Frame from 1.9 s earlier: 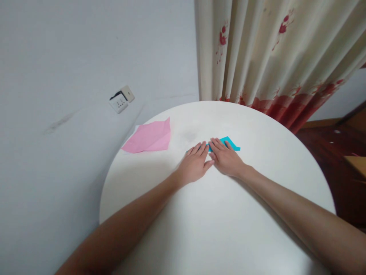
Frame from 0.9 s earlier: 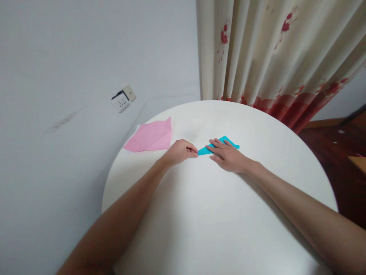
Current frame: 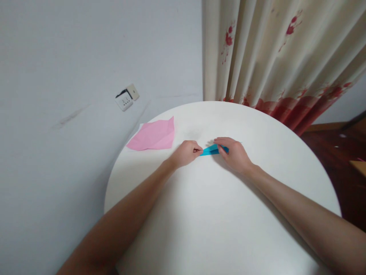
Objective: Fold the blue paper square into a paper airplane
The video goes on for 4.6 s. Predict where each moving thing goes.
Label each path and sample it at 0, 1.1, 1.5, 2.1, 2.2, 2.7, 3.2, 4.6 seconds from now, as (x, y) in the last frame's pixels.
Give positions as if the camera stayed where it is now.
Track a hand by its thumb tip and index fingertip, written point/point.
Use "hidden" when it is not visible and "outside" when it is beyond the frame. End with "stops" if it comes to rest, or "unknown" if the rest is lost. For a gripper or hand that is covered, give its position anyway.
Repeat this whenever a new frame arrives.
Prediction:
blue paper airplane: (214, 150) (224, 142) (219, 145) (220, 144) (217, 146) stops
left hand: (202, 152)/(203, 156) (212, 162)/(210, 147) (215, 165)/(206, 147) (212, 167)/(202, 148) (209, 170)/(196, 150) (187, 142)/(187, 140) (216, 164)/(210, 147) (209, 171)/(194, 156)
right hand: (220, 147)/(211, 145) (212, 156)/(209, 145) (224, 145)/(229, 135) (213, 154)/(212, 142) (212, 154)/(212, 142) (212, 155)/(212, 142) (220, 149)/(221, 138) (213, 155)/(213, 143)

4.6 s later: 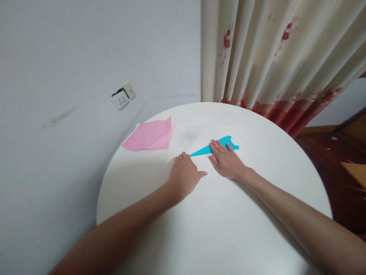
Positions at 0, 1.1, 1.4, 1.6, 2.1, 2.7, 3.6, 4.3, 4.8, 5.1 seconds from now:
blue paper airplane: (214, 147) (219, 145) (214, 147) (220, 143) (217, 146) (220, 143) (215, 146) stops
left hand: (206, 172)/(191, 157) (213, 167)/(207, 150) (213, 166)/(207, 150) (211, 165)/(208, 150) (211, 164)/(208, 150) (211, 164)/(209, 149) (199, 149)/(202, 144) (204, 151)/(209, 148) (203, 152)/(207, 149) (202, 153)/(204, 151)
right hand: (210, 156)/(210, 144) (226, 146)/(231, 137) (218, 148)/(219, 136) (209, 157)/(206, 147) (219, 151)/(224, 141) (211, 155)/(210, 143) (213, 154)/(213, 142) (214, 155)/(213, 143) (214, 155)/(213, 144) (215, 153)/(212, 146)

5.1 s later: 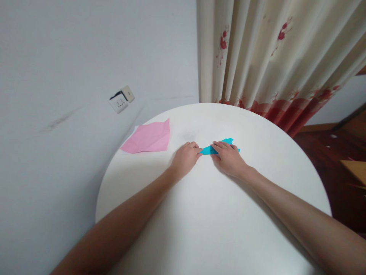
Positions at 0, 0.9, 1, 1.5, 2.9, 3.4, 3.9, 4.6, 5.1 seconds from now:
blue paper airplane: (213, 148) (211, 153) (211, 153) (214, 148) (208, 149) (207, 149) (224, 147) (222, 146) (220, 146)
left hand: (201, 154)/(203, 152) (205, 155)/(206, 156) (206, 155)/(206, 156) (199, 149)/(199, 155) (210, 164)/(203, 149) (193, 158)/(179, 147) (206, 160)/(206, 147) (206, 160)/(206, 147) (204, 163)/(193, 148)
right hand: (214, 154)/(210, 147) (216, 151)/(215, 156) (215, 151)/(214, 155) (223, 143)/(222, 147) (210, 157)/(208, 145) (209, 157)/(207, 145) (208, 157)/(206, 145) (210, 154)/(209, 142) (209, 157)/(207, 145)

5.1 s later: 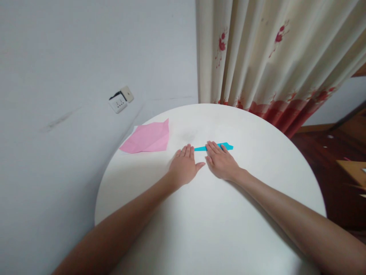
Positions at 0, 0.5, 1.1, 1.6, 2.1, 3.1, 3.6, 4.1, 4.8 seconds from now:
left hand: (203, 162)/(192, 148) (198, 158)/(197, 145) (208, 161)/(204, 148) (207, 161)/(204, 148) (205, 161)/(195, 148) (206, 161)/(204, 147) (206, 161)/(204, 147) (206, 159)/(202, 146) (202, 162)/(191, 148)
right hand: (207, 157)/(206, 145) (208, 157)/(206, 145) (220, 150)/(221, 140) (210, 157)/(205, 144) (209, 157)/(204, 146) (219, 149)/(219, 139) (219, 142)/(217, 134) (208, 156)/(205, 145) (233, 135)/(239, 134)

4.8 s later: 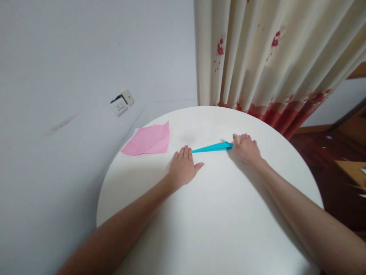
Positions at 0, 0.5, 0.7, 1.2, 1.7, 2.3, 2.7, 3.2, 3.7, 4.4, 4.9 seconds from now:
blue paper airplane: (215, 147) (215, 147) (212, 143) (213, 143) (213, 142) (209, 143) (211, 144) (210, 143) (211, 141) stops
left hand: (202, 163)/(191, 150) (196, 154)/(196, 146) (200, 154)/(200, 147) (211, 162)/(214, 156) (207, 158)/(211, 150) (207, 159)/(212, 154) (205, 156)/(210, 149) (202, 152)/(206, 150) stops
right hand: (233, 137)/(238, 136) (236, 133)/(237, 132) (237, 131)/(237, 130) (225, 143)/(221, 142) (219, 149)/(213, 146) (214, 151)/(210, 150) (218, 149)/(213, 148) (216, 168)/(219, 170) (219, 167)/(220, 168) (221, 167)/(220, 169) (223, 163)/(223, 164)

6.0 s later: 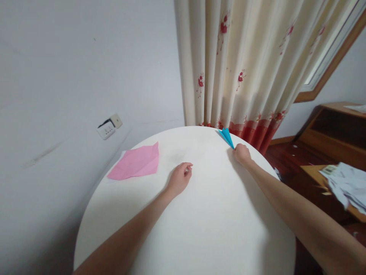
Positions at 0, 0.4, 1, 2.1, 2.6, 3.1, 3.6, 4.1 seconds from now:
pink paper sheet: (137, 163) (137, 163) (137, 163) (137, 163) (137, 162) (145, 162) (186, 180) (192, 166)
left hand: (190, 169)/(193, 167) (190, 169)/(193, 166) (188, 171)/(191, 167) (154, 179)/(152, 160) (155, 174)/(156, 167) (161, 164)/(165, 163) (202, 186)/(208, 183) (173, 165)/(169, 163)
right hand: (236, 151)/(236, 151) (237, 151)/(236, 152) (199, 171)/(200, 171) (199, 171)/(200, 176) (199, 171)/(199, 176) (199, 169)/(199, 174) (202, 170)/(200, 165) (207, 158)/(208, 158)

